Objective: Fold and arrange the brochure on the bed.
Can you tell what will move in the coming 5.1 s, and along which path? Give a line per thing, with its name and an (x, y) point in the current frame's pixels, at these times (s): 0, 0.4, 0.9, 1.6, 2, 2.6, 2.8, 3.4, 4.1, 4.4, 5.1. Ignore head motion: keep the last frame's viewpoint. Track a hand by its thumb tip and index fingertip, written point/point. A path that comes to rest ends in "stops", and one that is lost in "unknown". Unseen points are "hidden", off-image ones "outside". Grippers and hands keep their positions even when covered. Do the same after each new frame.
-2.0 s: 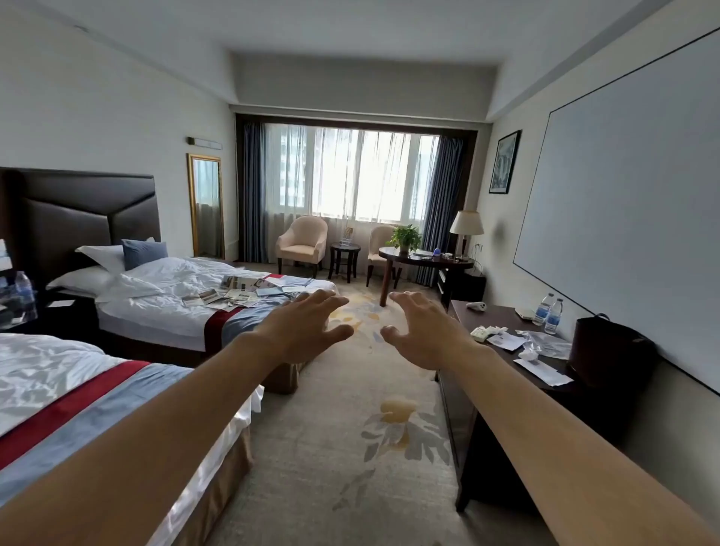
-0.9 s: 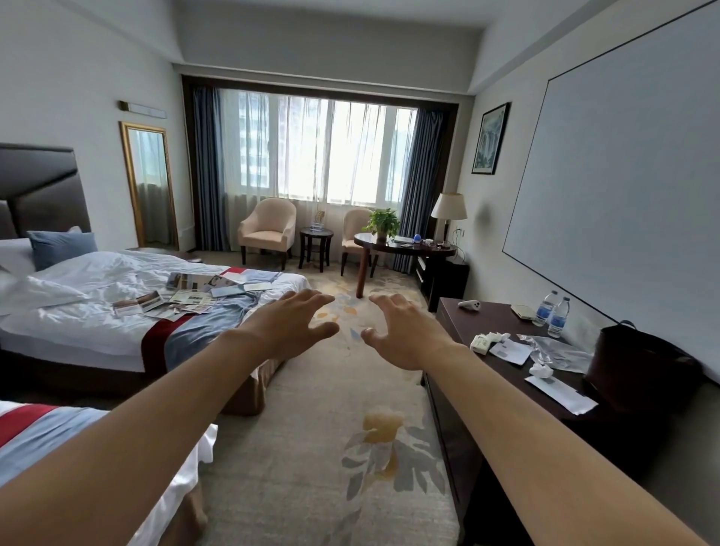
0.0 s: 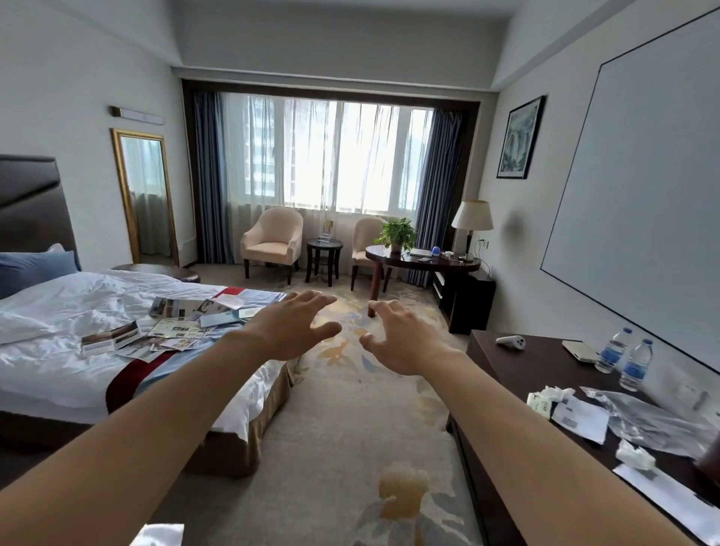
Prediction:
left hand: (340, 324)/(336, 293) (343, 290)/(340, 268) (354, 264)/(349, 249) (338, 232)/(338, 226) (333, 231)/(332, 225) (301, 229)/(298, 224) (286, 230)/(281, 226) (242, 253)/(232, 253) (201, 291)/(191, 295) (191, 305)/(181, 308) (170, 323)/(159, 324)
right hand: (360, 332)/(370, 300) (359, 295)/(367, 274) (366, 263)/(370, 247) (344, 237)/(345, 226) (339, 231)/(340, 223) (302, 230)/(300, 223) (285, 232)/(282, 225) (243, 255)/(234, 251) (204, 294)/(196, 294) (196, 306)/(188, 306) (182, 321)/(175, 321)

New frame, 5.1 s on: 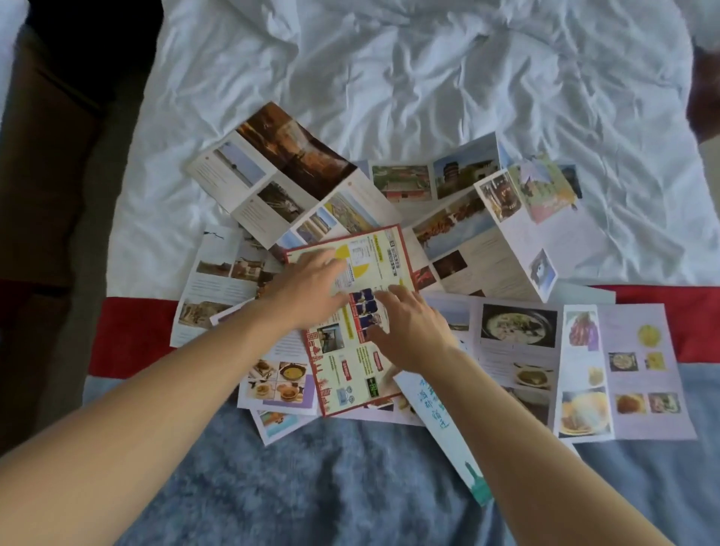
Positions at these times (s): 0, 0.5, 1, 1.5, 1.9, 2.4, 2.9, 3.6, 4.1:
red hotel safety leaflet: (351, 319) (351, 319) (324, 310) (342, 329) (340, 320) (347, 294) (310, 340) (195, 525) (213, 537)
left hand: (347, 291)/(344, 255) (334, 281)/(329, 244) (281, 276)/(277, 268) (331, 302)/(323, 278) (317, 296)/(317, 293) (342, 281)/(323, 247) (305, 326)/(307, 278) (195, 503)/(198, 456) (217, 443)/(220, 417)
right hand: (370, 323)/(375, 292) (378, 329)/(384, 290) (376, 320)/(386, 281) (379, 327)/(389, 304) (382, 310)/(400, 290) (371, 285)/(373, 257) (338, 334)/(344, 276) (238, 498)/(227, 435) (246, 454)/(249, 411)

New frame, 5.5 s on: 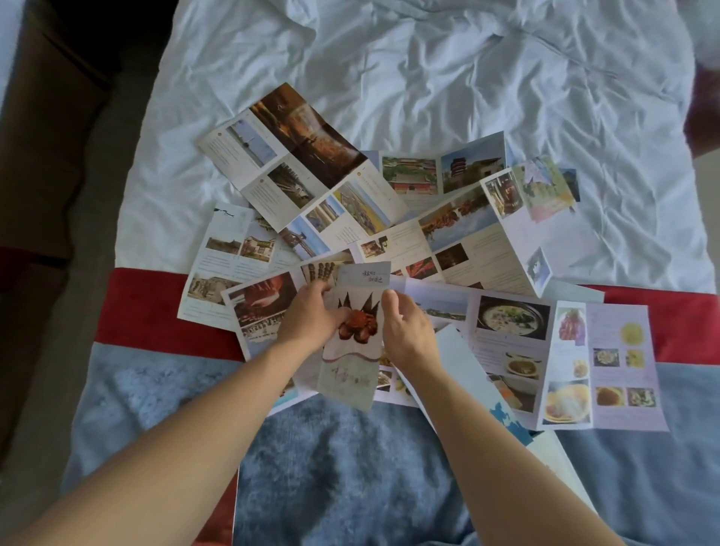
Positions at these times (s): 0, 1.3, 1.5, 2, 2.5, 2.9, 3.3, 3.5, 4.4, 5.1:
lilac food brochure with crab cover: (444, 332) (428, 341) (433, 342) (417, 343) (394, 336) (363, 316) (361, 326) (362, 327) (338, 292) (375, 283)
left hand: (349, 306)/(333, 289) (259, 283)/(263, 276) (279, 290)/(283, 280) (349, 291)/(346, 287) (336, 296)/(342, 289) (276, 264)/(283, 256) (281, 278)/(286, 266) (282, 278)/(286, 267) (307, 258)/(300, 244) (356, 277)/(344, 259)
right hand: (386, 302)/(381, 312) (389, 325)/(414, 309) (385, 324)/(409, 308) (424, 275)/(390, 286) (386, 313)/(400, 287) (378, 353)/(386, 326) (364, 370)/(355, 356) (358, 367)/(350, 353) (372, 289)/(380, 276) (398, 298)/(422, 263)

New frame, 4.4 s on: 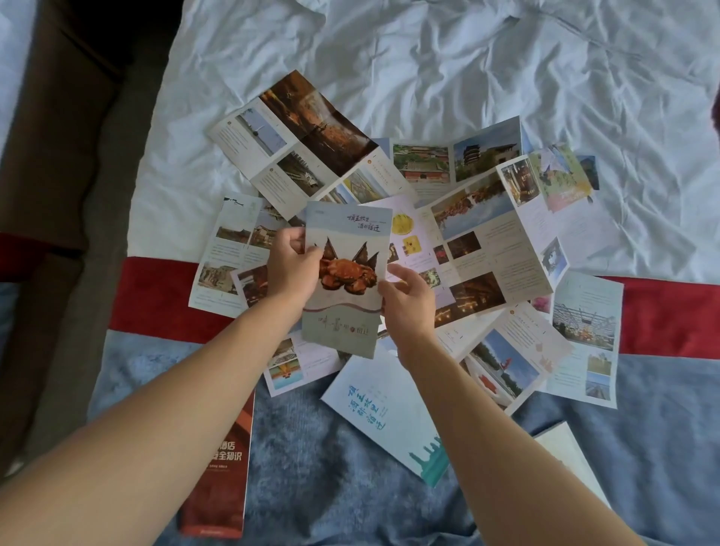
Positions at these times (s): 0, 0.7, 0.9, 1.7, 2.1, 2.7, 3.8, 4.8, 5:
lilac food brochure with crab cover: (349, 279) (387, 276) (393, 276) (393, 259) (344, 278) (219, 409) (204, 476) (228, 472) (228, 472)
beige brochure with wine jar cover: (456, 253) (456, 253) (456, 253) (456, 253) (456, 253) (456, 253) (456, 253) (399, 279) (413, 267)
left hand: (316, 247)/(310, 233) (366, 267)/(354, 249) (374, 267)/(367, 245) (352, 272)/(365, 247) (315, 289)/(318, 246) (202, 405)/(200, 364) (201, 482)/(211, 428) (272, 320)/(264, 314) (266, 302)/(261, 299)
right hand: (382, 279)/(390, 266) (409, 288)/(433, 254) (407, 291)/(429, 254) (401, 284)/(420, 251) (353, 298)/(380, 252) (239, 420)/(262, 353) (233, 480)/(229, 426) (339, 353)/(355, 313) (349, 348)/(371, 303)

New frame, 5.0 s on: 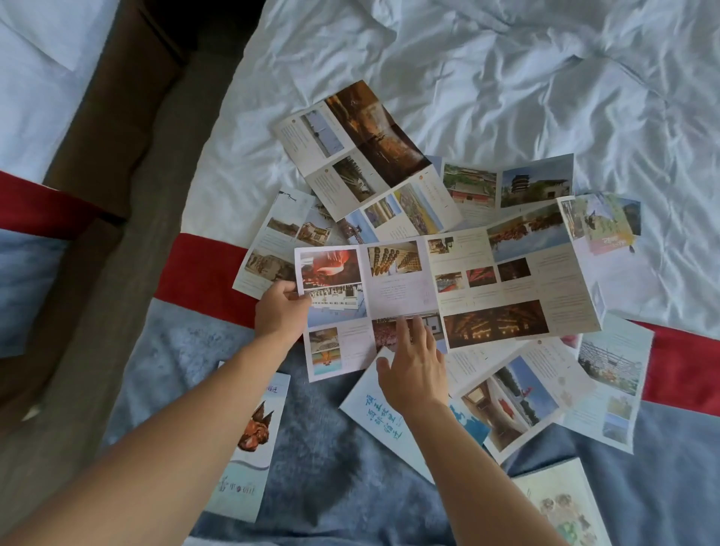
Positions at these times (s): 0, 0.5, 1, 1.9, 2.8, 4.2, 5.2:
beige brochure with wine jar cover: (464, 284) (475, 272) (477, 276) (399, 255) (388, 252) (359, 277) (371, 287)
left hand: (307, 295)/(303, 291) (390, 232)/(387, 238) (386, 279)/(373, 265) (253, 271)/(257, 255) (221, 277)/(232, 263) (314, 277)/(313, 269) (341, 277)/(336, 262)
right hand: (378, 351)/(405, 311) (429, 331)/(456, 299) (446, 333)/(466, 305) (426, 307)/(453, 271) (406, 271)/(442, 247) (374, 278)/(393, 266) (384, 291)/(408, 261)

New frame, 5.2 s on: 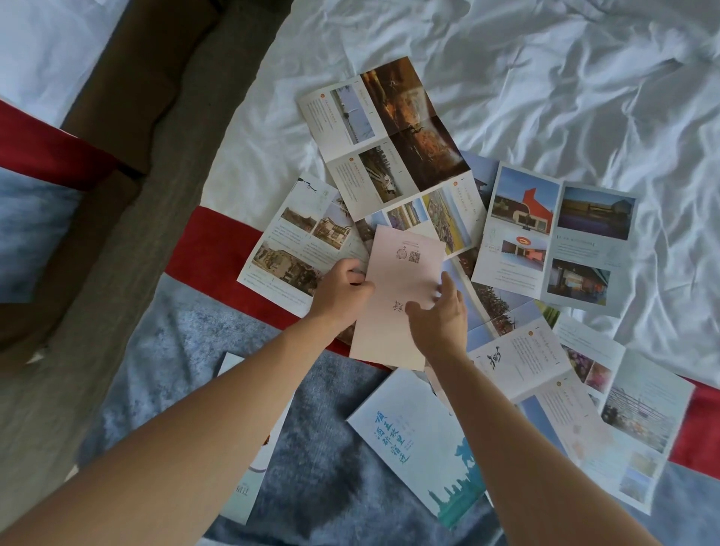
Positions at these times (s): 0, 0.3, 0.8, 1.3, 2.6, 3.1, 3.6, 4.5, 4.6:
beige brochure with wine jar cover: (397, 296) (402, 283) (397, 283) (379, 310) (255, 416) (262, 413) (253, 437) stops
scenic brochure with large amber photo: (391, 155) (391, 155) (391, 155) (391, 155) (391, 155) (391, 155) (391, 155) (397, 174) (401, 187)
left hand: (369, 284)/(364, 264) (369, 264)/(378, 265) (357, 243)/(362, 248) (351, 278)/(352, 248) (199, 419)/(198, 410) (222, 442)/(236, 408) (282, 346)/(283, 327) (390, 259)/(387, 261) (400, 268)/(394, 275)
right hand: (413, 306)/(443, 274) (459, 271)/(441, 281) (442, 286)/(433, 279) (428, 299)/(455, 261) (258, 457)/(272, 404) (257, 459)/(274, 403) (325, 382)/(350, 342) (416, 323)/(449, 284) (416, 315)/(447, 267)

